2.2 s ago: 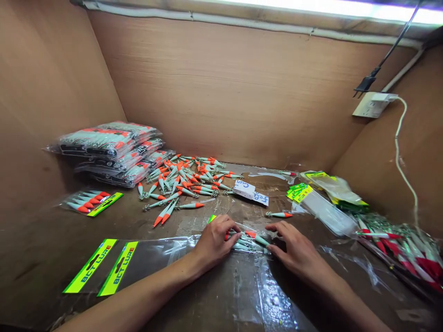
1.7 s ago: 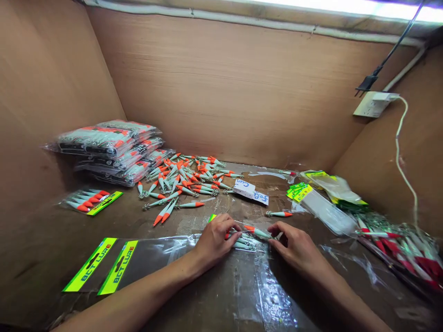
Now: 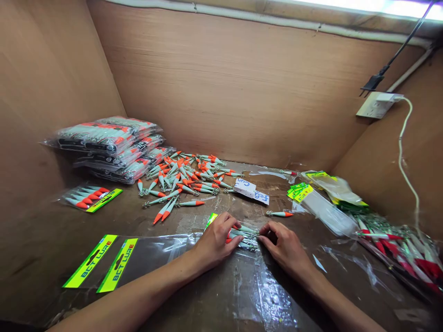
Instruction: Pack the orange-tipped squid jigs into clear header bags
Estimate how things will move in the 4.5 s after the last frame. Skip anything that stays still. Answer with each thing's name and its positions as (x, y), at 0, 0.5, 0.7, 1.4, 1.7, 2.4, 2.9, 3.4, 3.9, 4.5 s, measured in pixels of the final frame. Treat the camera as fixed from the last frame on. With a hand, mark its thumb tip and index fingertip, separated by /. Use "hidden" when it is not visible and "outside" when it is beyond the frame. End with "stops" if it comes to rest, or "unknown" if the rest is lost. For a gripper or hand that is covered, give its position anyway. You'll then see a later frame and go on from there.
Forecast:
left hand: (240, 237)/(242, 230) (240, 228)/(242, 228) (238, 226)/(239, 228) (240, 233)/(238, 230) (241, 238)/(241, 236) (240, 238)/(245, 222) (244, 230)/(244, 224) (247, 224)/(247, 226) (236, 245)/(240, 219) (246, 227)/(245, 226)
right hand: (262, 236)/(263, 236) (264, 236)/(260, 225) (265, 237)/(261, 226) (261, 232)/(258, 230) (261, 231)/(258, 228) (256, 232)/(254, 232) (256, 232)/(254, 229) (258, 229)/(257, 226) (260, 232)/(256, 232) (257, 232)/(253, 221)

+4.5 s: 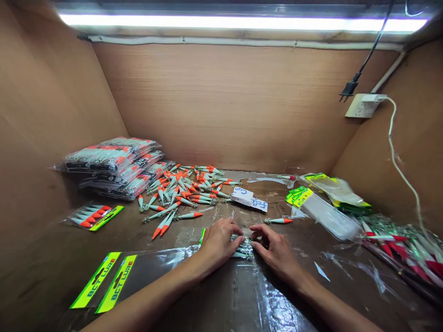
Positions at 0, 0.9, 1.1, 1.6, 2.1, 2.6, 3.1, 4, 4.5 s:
orange-tipped squid jig: (279, 220) (279, 220) (279, 220) (279, 220) (279, 220) (279, 220) (279, 220) (278, 224) (263, 238)
left hand: (243, 237)/(243, 236) (243, 233)/(243, 237) (242, 230)/(243, 234) (243, 238)/(244, 225) (228, 258)/(235, 240) (231, 258)/(237, 243) (234, 257)/(239, 235) (231, 252)/(234, 240) (231, 251)/(235, 239)
right hand: (255, 242)/(250, 230) (256, 242)/(251, 223) (256, 241)/(252, 223) (256, 241)/(251, 231) (255, 240)/(249, 227) (255, 238)/(250, 226) (253, 241)/(246, 227) (278, 220)/(274, 204) (270, 238)/(265, 225)

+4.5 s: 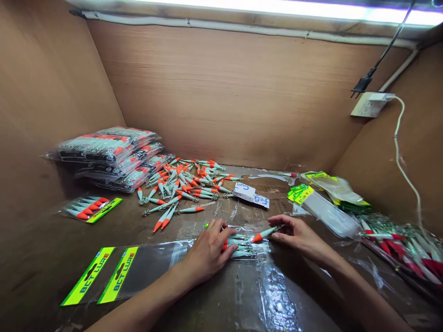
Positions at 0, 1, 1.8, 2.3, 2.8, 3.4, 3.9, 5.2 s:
orange-tipped squid jig: (266, 233) (254, 233) (243, 230) (242, 231) hidden hidden hidden hidden
left hand: (234, 246)/(238, 234) (234, 246)/(238, 233) (239, 241)/(238, 233) (240, 237)/(240, 228) (241, 231)/(241, 229) (242, 230)/(242, 228) (245, 228)/(245, 229) (247, 235)/(246, 233)
right hand: (273, 234)/(268, 221) (274, 241)/(268, 230) (263, 234)/(257, 230) (261, 235)/(256, 231) stops

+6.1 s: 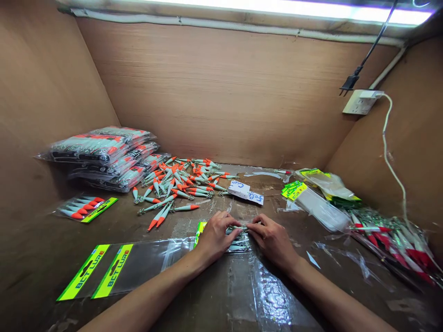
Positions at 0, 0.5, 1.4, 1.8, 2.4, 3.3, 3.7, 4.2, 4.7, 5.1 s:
clear bag with yellow-green header: (232, 239) (229, 238) (224, 245) (229, 247) (229, 251) (228, 267) (228, 259) (225, 274) stops
left hand: (241, 230)/(242, 228) (240, 231)/(241, 221) (235, 218)/(233, 209) (243, 236)/(242, 226) (246, 246)/(246, 222) (241, 230)/(242, 235) (237, 218)/(242, 217) (239, 226)/(247, 224) (243, 224)/(249, 227) (239, 224)/(248, 221)
right hand: (251, 230)/(245, 228) (247, 229)/(246, 227) (240, 211)/(239, 207) (245, 213)/(244, 206) (247, 218)/(244, 207) (246, 229)/(241, 213) (248, 219)/(244, 202) (244, 221)/(239, 220) (255, 206)/(250, 208) (243, 221)/(236, 212)

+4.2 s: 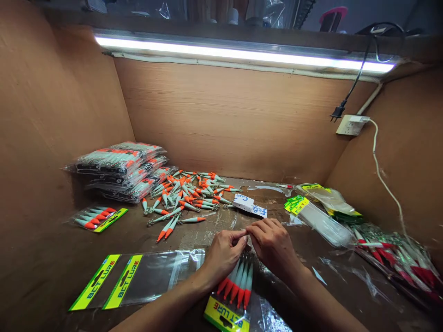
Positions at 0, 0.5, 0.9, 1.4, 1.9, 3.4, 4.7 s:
clear bag with yellow-green header: (235, 286) (236, 285) (237, 284) (241, 282) (245, 260) (240, 290) (87, 231)
left hand: (247, 237)/(255, 236) (251, 234)/(256, 239) (248, 234)/(256, 232) (250, 233)/(254, 228) (241, 224)/(242, 217) (233, 291)/(247, 257) (79, 237)/(60, 231)
right hand: (251, 232)/(246, 232) (261, 218)/(256, 220) (251, 232)/(245, 223) (267, 211)/(264, 214) (286, 219)/(280, 210) (272, 285)/(257, 276) (254, 215)/(257, 199)

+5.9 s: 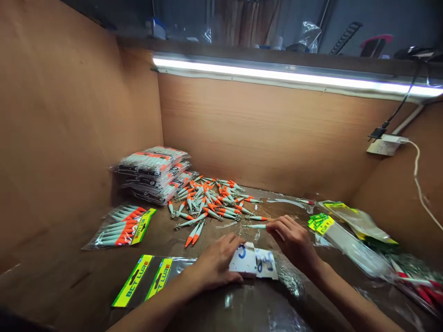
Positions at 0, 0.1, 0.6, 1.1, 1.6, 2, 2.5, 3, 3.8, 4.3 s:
white paper box with blue lettering: (252, 261) (248, 253) (250, 250) (253, 250) (253, 250) (252, 252) (250, 251) (250, 250) (251, 253) (253, 254)
orange-tipped squid jig: (258, 226) (269, 234) (263, 247) (256, 262) (258, 260) (261, 263) (256, 260) (256, 259) (258, 265) (260, 266)
orange-tipped squid jig: (258, 219) (258, 219) (258, 219) (258, 217) (266, 247) (261, 257) (256, 254) (256, 252) (258, 258) (260, 259)
orange-tipped squid jig: (243, 210) (243, 210) (243, 210) (243, 210) (243, 210) (243, 210) (245, 205) (266, 242) (257, 251) (259, 252)
left hand: (245, 286)/(249, 245) (240, 276)/(245, 238) (239, 270)/(249, 236) (240, 271)/(248, 234) (241, 271)/(247, 233) (243, 278)/(248, 234) (241, 277)/(246, 232) (241, 274)/(245, 231) (243, 281)/(246, 233) (244, 282)/(245, 232)
right hand: (272, 230)/(269, 231) (284, 241)/(280, 242) (259, 260)/(259, 269) (265, 217)/(263, 217) (273, 251)/(270, 250) (260, 238)/(256, 241) (249, 207)/(244, 196) (278, 241)/(271, 236) (253, 200)/(251, 199) (266, 195)/(264, 195)

